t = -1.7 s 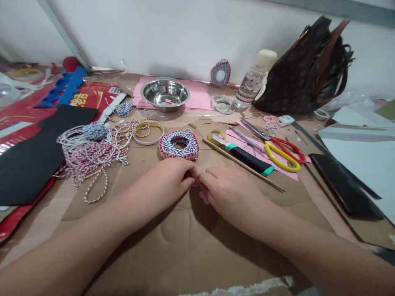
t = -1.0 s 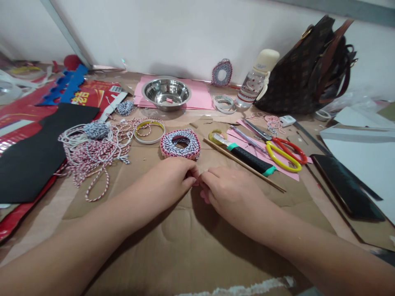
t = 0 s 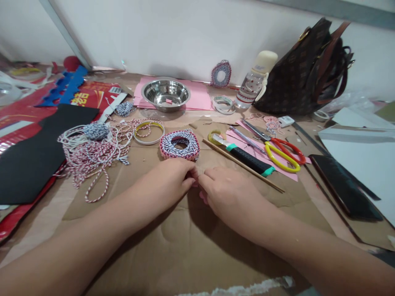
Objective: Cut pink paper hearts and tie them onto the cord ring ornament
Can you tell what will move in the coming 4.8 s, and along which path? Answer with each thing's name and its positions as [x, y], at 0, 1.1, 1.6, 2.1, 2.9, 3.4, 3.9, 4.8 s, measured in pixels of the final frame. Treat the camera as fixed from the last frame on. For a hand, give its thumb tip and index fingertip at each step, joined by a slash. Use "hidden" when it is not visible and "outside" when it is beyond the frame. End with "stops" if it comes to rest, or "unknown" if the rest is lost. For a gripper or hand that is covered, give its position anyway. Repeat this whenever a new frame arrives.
cord-wrapped ring ornament: [180, 146] [180, 146] [180, 146] [180, 146] [180, 138] [198, 141] [201, 142] [210, 143]
pink paper heart: hidden [205, 163] [205, 159] [175, 131] [165, 131] hidden hidden [205, 165]
left hand: [192, 179]/[195, 184] [211, 160]/[205, 161] [211, 151]/[198, 155] [183, 133]/[180, 135] [170, 131]/[168, 132] [187, 144]/[184, 147] [191, 146]/[188, 150] [209, 151]/[202, 162]
right hand: [205, 188]/[202, 189] [221, 163]/[213, 162] [226, 156]/[219, 160] [217, 168]/[211, 174] [181, 162]/[175, 164] [194, 157]/[196, 162] [209, 158]/[201, 160] [231, 138]/[216, 129]

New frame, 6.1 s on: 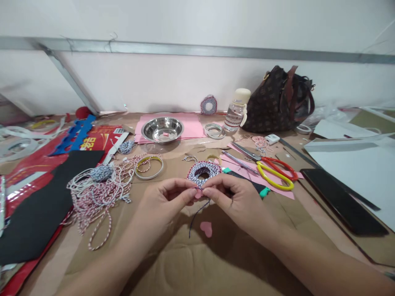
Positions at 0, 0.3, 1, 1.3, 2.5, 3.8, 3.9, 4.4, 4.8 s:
right hand: [203, 190]/[201, 192] [203, 192]/[200, 195] [210, 188]/[205, 182] [215, 190]/[202, 196] [214, 198]/[203, 204] [212, 196]/[211, 202] [212, 196]/[211, 202] [212, 199]/[211, 205] [212, 199]/[213, 206]

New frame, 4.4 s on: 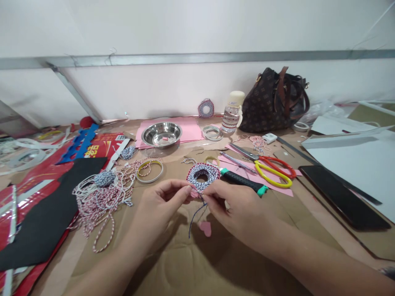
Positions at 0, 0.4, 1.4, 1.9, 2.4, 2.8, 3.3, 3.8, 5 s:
pink paper heart: [194, 192] [195, 193] [194, 193] [170, 211] stops
left hand: [195, 187]/[194, 189] [195, 187]/[195, 190] [193, 187]/[193, 188] [179, 194]/[180, 186] [187, 199]/[191, 202] [185, 194]/[182, 210] [190, 197]/[189, 210] [188, 194]/[184, 214] [189, 197]/[190, 210]
right hand: [209, 199]/[208, 205] [208, 198]/[210, 205] [195, 197]/[192, 198] [198, 196]/[198, 204] [200, 200]/[197, 208] [201, 198]/[199, 206] [194, 202]/[187, 191] [193, 198]/[194, 204] [192, 204]/[192, 204]

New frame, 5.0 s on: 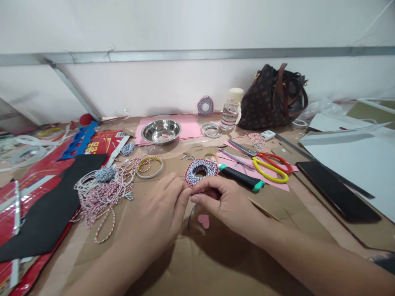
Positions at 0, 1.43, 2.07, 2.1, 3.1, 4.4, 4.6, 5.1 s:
left hand: [188, 190]/[189, 203] [187, 186]/[181, 209] [190, 194]/[195, 191] [190, 193]/[194, 192] [187, 223]/[211, 211] [191, 197]/[196, 190] [191, 196]/[193, 196] [190, 192]/[186, 204]
right hand: [190, 197]/[190, 197] [193, 191]/[194, 195] [192, 190]/[193, 196] [192, 189]/[193, 197] [194, 187]/[193, 194] [194, 189]/[195, 200] [193, 191]/[194, 201] [190, 197]/[191, 197]

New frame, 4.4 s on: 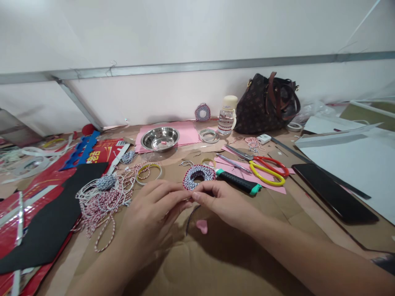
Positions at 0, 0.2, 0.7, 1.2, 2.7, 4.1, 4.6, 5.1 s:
pink paper heart: [168, 210] [168, 210] [168, 210] [168, 210] [168, 210] [168, 210] [182, 200] [196, 191]
left hand: [187, 202]/[192, 195] [187, 201]/[189, 201] [186, 197]/[183, 209] [185, 200]/[191, 196] [185, 200]/[187, 203] [170, 198]/[173, 198] [172, 204]/[173, 209] [198, 189]/[199, 190]
right hand: [190, 194]/[191, 205] [189, 196]/[191, 206] [186, 202]/[187, 202] [189, 198]/[191, 199] [188, 199]/[189, 199] [193, 189]/[194, 194] [193, 190]/[195, 195] [200, 184]/[199, 187]

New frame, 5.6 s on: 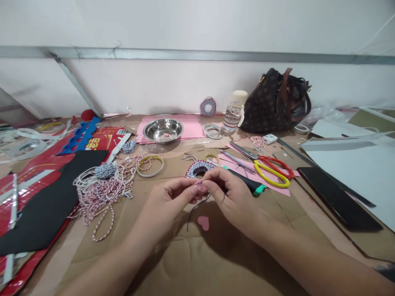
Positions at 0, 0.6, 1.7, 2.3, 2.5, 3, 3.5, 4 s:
left hand: [204, 187]/[204, 184] [204, 189]/[204, 186] [196, 183]/[197, 190] [196, 181]/[200, 189] [195, 182]/[198, 188] [195, 183]/[196, 187] [196, 184]/[196, 188] [199, 186]/[197, 184]
right hand: [203, 182]/[203, 186] [201, 183]/[200, 187] [211, 179]/[205, 181] [215, 181]/[204, 172] [212, 190]/[203, 190] [208, 195]/[200, 195] [206, 196]/[202, 198] [207, 191]/[203, 194]

